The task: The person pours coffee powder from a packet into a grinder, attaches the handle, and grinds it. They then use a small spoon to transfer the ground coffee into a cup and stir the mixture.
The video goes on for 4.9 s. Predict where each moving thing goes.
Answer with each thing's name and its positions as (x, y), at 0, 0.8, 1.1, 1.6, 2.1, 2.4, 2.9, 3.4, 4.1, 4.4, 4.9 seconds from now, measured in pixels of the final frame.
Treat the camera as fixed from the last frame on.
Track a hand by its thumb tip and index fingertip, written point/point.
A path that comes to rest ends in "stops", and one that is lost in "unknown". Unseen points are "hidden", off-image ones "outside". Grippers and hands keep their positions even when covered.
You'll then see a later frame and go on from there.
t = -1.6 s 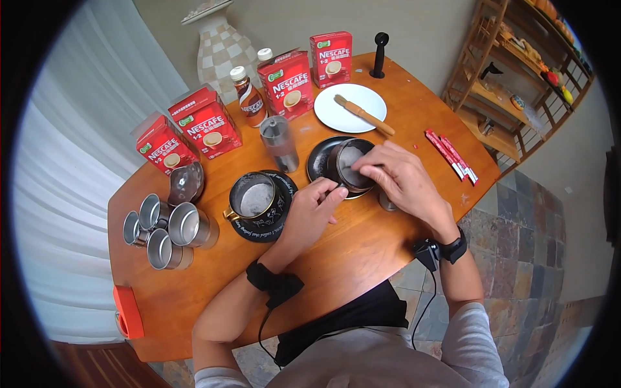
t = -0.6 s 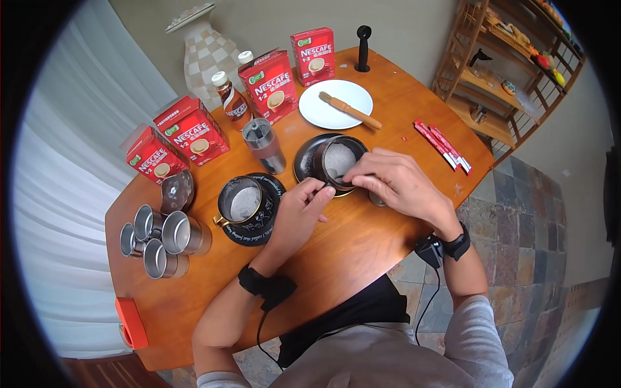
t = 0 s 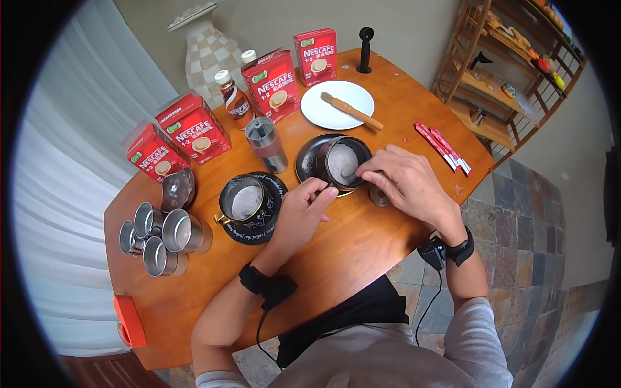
small black-handled spoon: (357, 174) (364, 180) (362, 169) (356, 158) (355, 156) (356, 151) (362, 150) (368, 149) (365, 143) (356, 135) (275, 164)
plain dark cup with black handle: (341, 163) (342, 164) (340, 163) (338, 161) (337, 160) (337, 159) (338, 159) (337, 159) (335, 158) (334, 160) (308, 167)
left hand: (333, 189)/(331, 199) (334, 189)/(331, 198) (334, 190)/(333, 197) (332, 188)/(332, 196) (332, 187)/(332, 193) (332, 186)/(332, 192) (332, 185)/(332, 192) (331, 184)/(331, 192) (329, 182)/(329, 193) (329, 183)/(329, 193) (327, 182)/(328, 183)
right hand: (368, 179)/(368, 172) (367, 174)/(369, 175) (364, 158)/(358, 168) (367, 144)/(354, 151) (370, 141)/(358, 149) (370, 136)/(358, 143) unknown

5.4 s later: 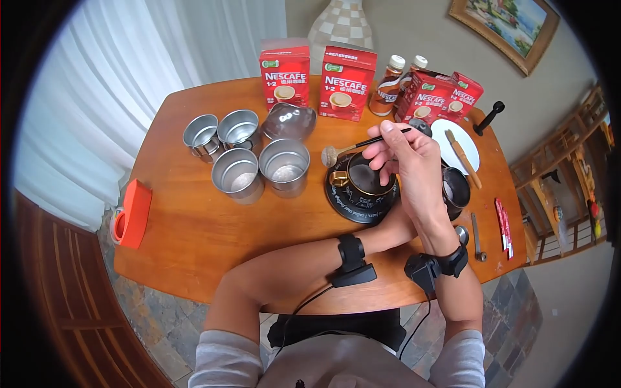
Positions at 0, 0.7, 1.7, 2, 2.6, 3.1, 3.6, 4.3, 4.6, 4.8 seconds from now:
small black-handled spoon: (365, 144) (413, 158) (419, 157) (408, 157) (379, 179) (383, 190) (385, 188) (468, 196) stops
left hand: (443, 211)/(437, 200) (437, 206)/(438, 198) (437, 208)/(434, 203) (436, 205)/(436, 188) (433, 215)/(432, 197) (433, 217)/(431, 199) (438, 213)/(436, 200) (442, 206)/(432, 211) stops
right hand: (387, 122)/(371, 133) (430, 145)/(416, 150) (436, 144)/(421, 150) (421, 145)/(408, 150) (382, 184)/(383, 177) (391, 192)/(392, 188) (395, 187)/(396, 182) (479, 190)/(471, 192) stops

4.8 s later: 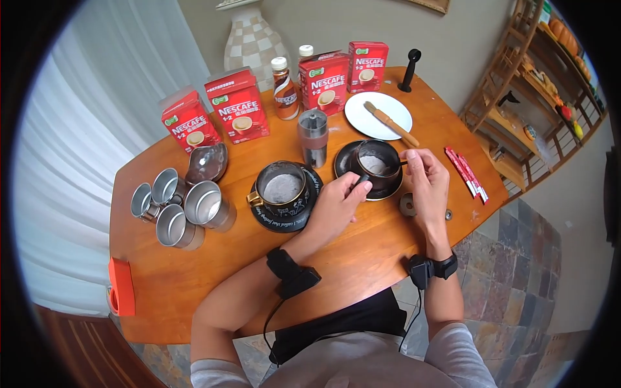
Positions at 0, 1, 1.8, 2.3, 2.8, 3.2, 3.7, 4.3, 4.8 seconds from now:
small black-handled spoon: (400, 164) (396, 176) (406, 168) (399, 173) (392, 178) (387, 177) (385, 173) (392, 170) (397, 174)
right hand: (409, 152)/(402, 158) (405, 182)/(403, 173) (413, 183)/(413, 175) (405, 187)/(406, 179) (402, 186)/(403, 181) (393, 182)/(393, 177) (391, 182)/(389, 174) (400, 178)/(398, 173) (404, 179)/(404, 175)

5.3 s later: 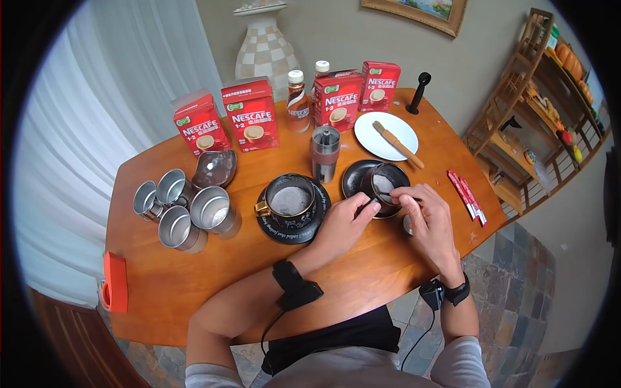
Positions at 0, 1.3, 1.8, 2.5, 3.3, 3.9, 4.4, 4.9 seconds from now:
small black-handled spoon: (394, 196) (395, 202) (393, 202) (400, 193) (390, 188) (392, 182) (393, 195) (398, 194)
right hand: (402, 196)/(397, 195) (406, 198)/(400, 201) (401, 206)/(395, 202) (407, 183)/(406, 187) (399, 192)/(396, 189) (401, 188)/(397, 184) (400, 195)/(396, 191) (403, 193)/(402, 191)

